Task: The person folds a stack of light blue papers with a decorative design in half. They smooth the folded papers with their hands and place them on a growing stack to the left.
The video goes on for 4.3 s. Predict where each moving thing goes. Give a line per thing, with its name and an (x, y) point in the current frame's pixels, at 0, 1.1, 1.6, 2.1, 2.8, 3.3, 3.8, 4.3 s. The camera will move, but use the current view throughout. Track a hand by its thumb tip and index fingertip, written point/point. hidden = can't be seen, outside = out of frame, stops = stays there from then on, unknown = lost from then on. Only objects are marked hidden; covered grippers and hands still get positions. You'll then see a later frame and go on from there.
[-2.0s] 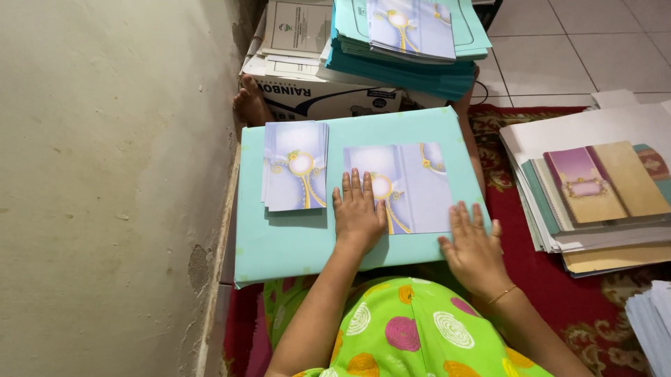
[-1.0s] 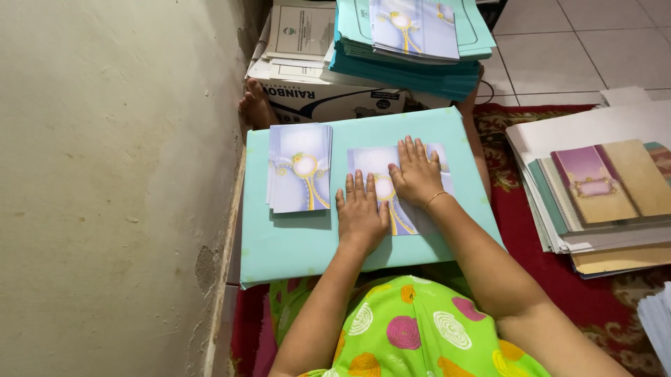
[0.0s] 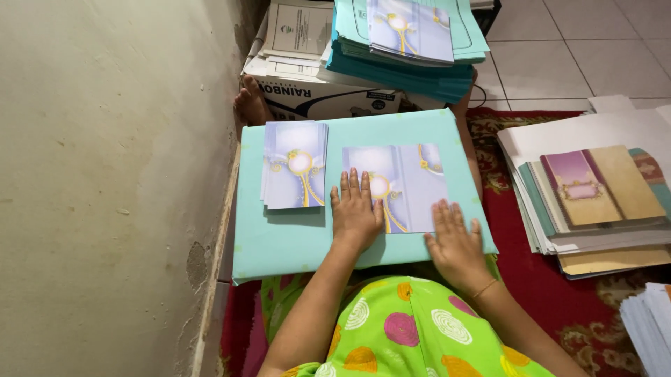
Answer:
left hand: (380, 200)/(365, 175) (414, 195)/(405, 166) (410, 181)/(401, 156) (414, 173)/(404, 149) (411, 232)/(400, 201) (423, 228)/(417, 196) (418, 213)/(411, 183) (419, 188)/(409, 160)
right hand: (424, 235)/(433, 207) (424, 194)/(428, 171) stops

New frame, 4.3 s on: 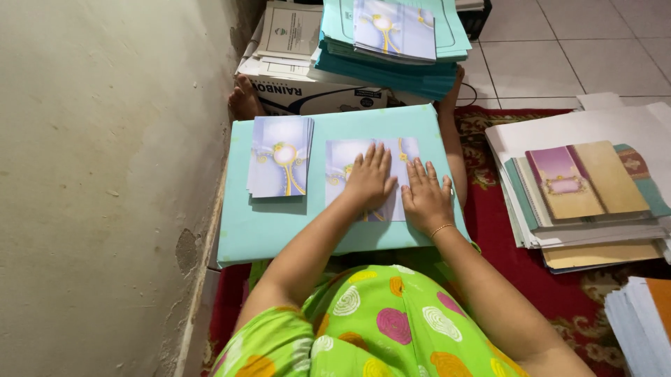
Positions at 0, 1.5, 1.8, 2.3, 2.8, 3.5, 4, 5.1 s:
light blue card with gold ornament: (279, 156) (279, 156) (279, 156) (279, 156) (279, 156) (279, 156) (278, 156) (354, 158)
left hand: (397, 179)/(389, 152) (384, 169)/(376, 144) (391, 234)/(395, 198) (394, 211)/(386, 181) (363, 202)/(356, 176) (369, 204)/(363, 177) (300, 184)/(276, 165) (325, 199)/(311, 185)
right hand: (404, 187)/(408, 164) (403, 188)/(406, 166) (403, 186)/(406, 163) (402, 188)/(406, 165) (375, 199)/(378, 177) (376, 203)/(374, 180) (346, 186)/(344, 163) (356, 216)/(363, 183)

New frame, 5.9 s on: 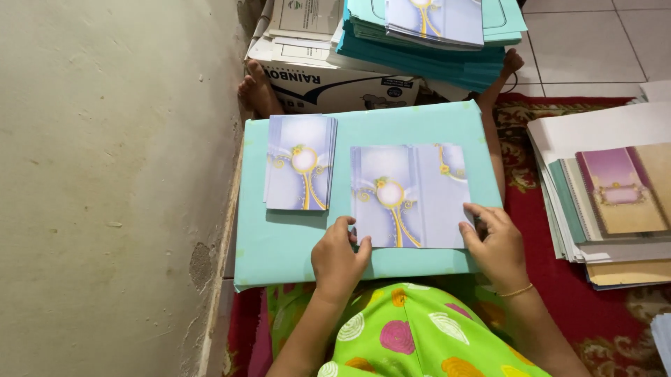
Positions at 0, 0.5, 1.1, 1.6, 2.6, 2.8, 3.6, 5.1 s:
left hand: (366, 239)/(353, 223) (401, 202)/(385, 170) (393, 197)/(378, 169) stops
right hand: (462, 226)/(466, 204) (459, 224)/(462, 206) (398, 175)/(405, 148) (395, 170)/(401, 143) (446, 248)/(453, 216) (446, 253)/(453, 221) (401, 167)/(410, 141) (451, 256)/(456, 222)

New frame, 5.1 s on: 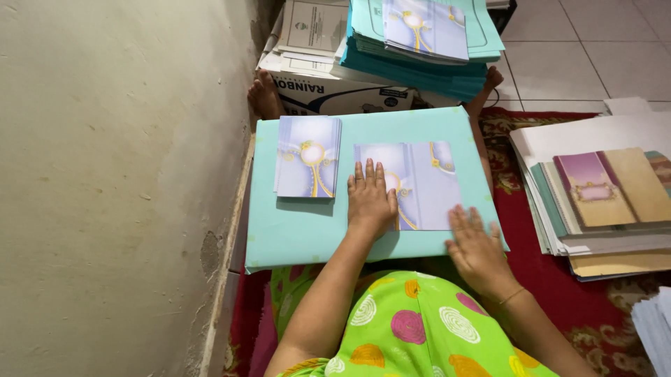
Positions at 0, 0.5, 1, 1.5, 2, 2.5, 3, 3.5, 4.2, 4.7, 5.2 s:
right hand: (446, 243)/(449, 213) (416, 236)/(418, 209) (402, 204)/(404, 177) (399, 185)/(403, 161) (394, 166)/(401, 143) (454, 236)/(460, 206) (421, 240)/(422, 213) (401, 192)/(406, 168) (406, 221)/(412, 195) (399, 187)/(406, 164) (419, 236)/(421, 208)

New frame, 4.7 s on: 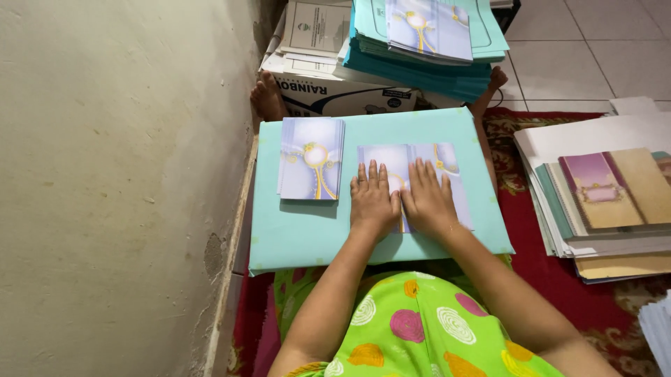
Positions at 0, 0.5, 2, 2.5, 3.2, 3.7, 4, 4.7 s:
left hand: (397, 193)/(382, 168) (396, 192)/(383, 167) (424, 172)/(412, 145) (436, 192)/(426, 163) (432, 172)/(417, 147) (396, 227)/(370, 199) (405, 229)/(375, 200) (442, 205)/(424, 168)
right hand: (403, 190)/(409, 166) (423, 239)/(425, 210) (439, 191)/(444, 168) stops

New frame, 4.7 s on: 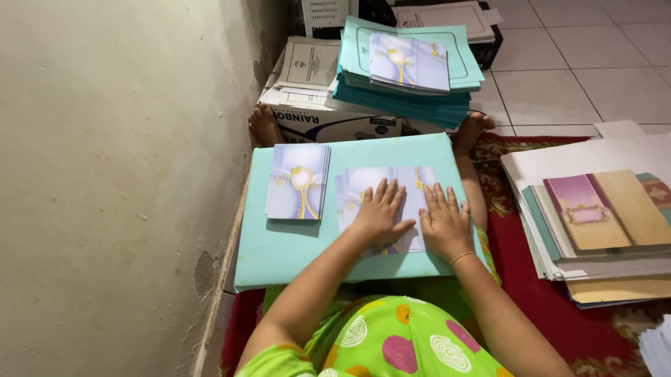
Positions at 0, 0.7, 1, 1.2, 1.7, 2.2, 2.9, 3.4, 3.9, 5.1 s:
left hand: (418, 222)/(403, 188) (411, 216)/(400, 189) (408, 208)/(396, 182) (407, 199)/(394, 174) (401, 196)/(389, 173) (408, 192)/(395, 169) (399, 259)/(390, 229) (410, 194)/(395, 171) (415, 227)/(412, 197) (379, 242)/(366, 215)

